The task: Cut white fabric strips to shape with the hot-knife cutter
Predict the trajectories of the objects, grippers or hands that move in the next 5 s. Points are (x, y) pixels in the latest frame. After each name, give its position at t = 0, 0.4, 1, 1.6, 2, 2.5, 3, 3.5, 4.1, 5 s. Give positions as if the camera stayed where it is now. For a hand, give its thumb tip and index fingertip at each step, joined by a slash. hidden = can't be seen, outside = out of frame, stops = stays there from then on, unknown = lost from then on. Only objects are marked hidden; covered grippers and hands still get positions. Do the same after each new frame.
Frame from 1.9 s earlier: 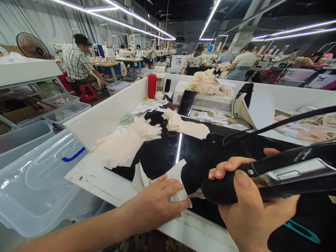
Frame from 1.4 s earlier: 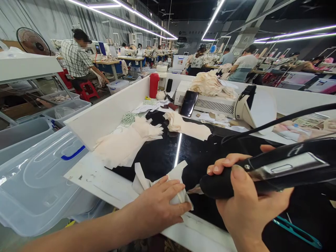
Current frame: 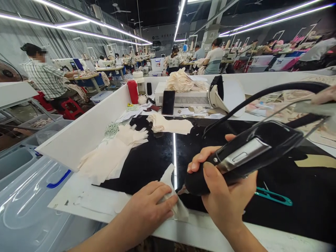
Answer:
black hot-knife cutter: (243, 155) (232, 153) (230, 154) (233, 154) (228, 153) (220, 148) (213, 142) (209, 138) (221, 127) (278, 110)
white fabric piece: (166, 195) (166, 195) (165, 207) (159, 208) (159, 209) (159, 209) (159, 209) (159, 209) (161, 191) (164, 189)
left hand: (175, 206)/(178, 199) (174, 206)/(179, 198) (175, 198)/(178, 191) (165, 195)/(171, 188) (165, 203)/(171, 191) (167, 203)/(173, 192) (167, 203)/(173, 191) (167, 202)/(173, 191) (166, 184)/(169, 180) (172, 168)/(177, 174)
right hand: (199, 159)/(225, 141) (192, 155)/(213, 149) (190, 157)/(212, 150) (190, 158)/(212, 149) (190, 158)/(212, 149) (187, 153)/(209, 144) (186, 147)/(206, 143) (184, 143)/(203, 141) (191, 137)/(205, 130) (176, 159)/(161, 171)

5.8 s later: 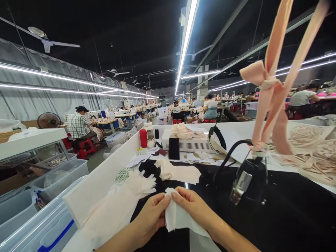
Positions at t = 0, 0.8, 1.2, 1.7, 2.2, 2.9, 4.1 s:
white fabric piece: (180, 214) (179, 172) (176, 171) (177, 172) (175, 171) (178, 172) (178, 172)
left hand: (172, 194)/(174, 204) (166, 166)/(165, 166) (165, 159)/(162, 157) (173, 175)/(171, 164) (174, 176)/(169, 165) (173, 176)/(170, 164) (133, 183)/(131, 184)
right hand: (171, 191)/(172, 201) (186, 165)/(188, 163) (182, 171)/(182, 167) (178, 178)/(177, 171) (177, 176)/(175, 168) (165, 194)/(164, 178) (171, 247)/(164, 226)

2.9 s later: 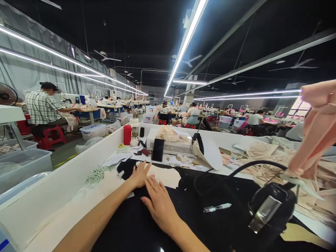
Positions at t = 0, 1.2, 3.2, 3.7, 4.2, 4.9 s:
black hot-knife cutter: (270, 212) (270, 212) (270, 212) (240, 198) (213, 190) (215, 190)
white fabric piece: hidden (94, 211) outside outside outside outside
left hand: (153, 177)/(152, 165) (108, 185)/(105, 186) outside outside outside outside
right hand: (142, 197)/(143, 180) outside/(138, 234) unknown

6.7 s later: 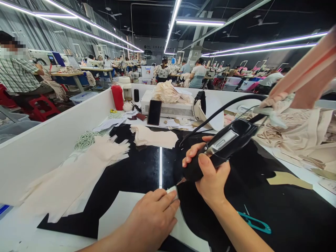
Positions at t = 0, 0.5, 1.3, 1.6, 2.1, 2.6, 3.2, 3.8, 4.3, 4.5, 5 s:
black hot-knife cutter: (220, 147) (220, 148) (221, 149) (221, 149) (219, 150) (218, 149) (216, 149) (214, 151) (213, 150) (214, 149) (224, 151)
right hand: (196, 152)/(204, 143) (197, 153)/(204, 145) (197, 155)/(205, 143) (197, 154)/(205, 143) (192, 154)/(202, 145) (192, 154)/(201, 144) (191, 152)/(200, 144) (189, 157)/(197, 145) (187, 155)/(196, 146) (190, 154)/(198, 143) (194, 157)/(207, 148)

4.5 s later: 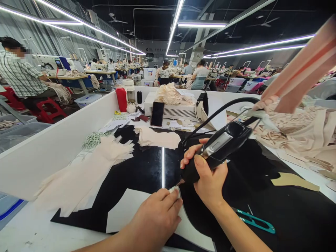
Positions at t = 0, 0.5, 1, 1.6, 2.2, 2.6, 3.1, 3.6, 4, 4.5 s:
black hot-knife cutter: (217, 149) (228, 152) (233, 161) (262, 180) (250, 176) (252, 173) (251, 173) (248, 174) (259, 180) (257, 180)
white fabric piece: (156, 213) (153, 212) (151, 207) (144, 201) stops
left hand: (182, 212)/(181, 203) (181, 212)/(183, 203) (173, 208)/(178, 193) (185, 221)/(190, 206) (187, 231)/(191, 211) (186, 228)/(191, 210) (186, 229)/(190, 210) (187, 231)/(190, 210) (186, 232)/(190, 209) (185, 226)/(190, 209)
right hand: (193, 153)/(202, 143) (198, 156)/(210, 148) (201, 163)/(216, 151) (225, 179)/(239, 164) (216, 173)/(231, 163) (218, 172)/(232, 160) (218, 171)/(232, 161) (215, 172)/(231, 161) (224, 177)/(236, 164) (224, 177)/(236, 167)

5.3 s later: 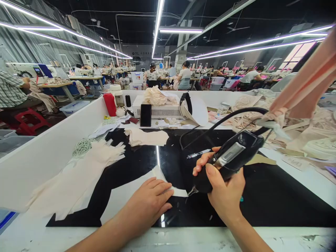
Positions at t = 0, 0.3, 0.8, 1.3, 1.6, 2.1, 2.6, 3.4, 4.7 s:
black hot-knife cutter: (228, 160) (228, 158) (213, 151) (225, 151) (221, 153) (217, 156) (226, 158) (225, 155) (231, 137)
white fabric piece: (141, 195) (141, 195) (142, 195) (143, 195) (142, 195) (143, 195) (142, 195) (152, 191) (147, 196)
left hand: (172, 205)/(177, 194) (172, 206)/(176, 194) (174, 208)/(176, 196) (174, 208)/(176, 196) (173, 209)/(176, 197) (172, 209)/(176, 195) (171, 208)/(175, 196) (155, 174)/(154, 173) (160, 169)/(158, 171)
right hand: (204, 160)/(213, 152) (204, 160)/(213, 151) (191, 152)/(201, 145) (197, 153)/(207, 146) (197, 154)/(207, 146) (192, 160)/(201, 152) (199, 160)/(208, 152) (203, 158)/(214, 147) (163, 167)/(160, 163)

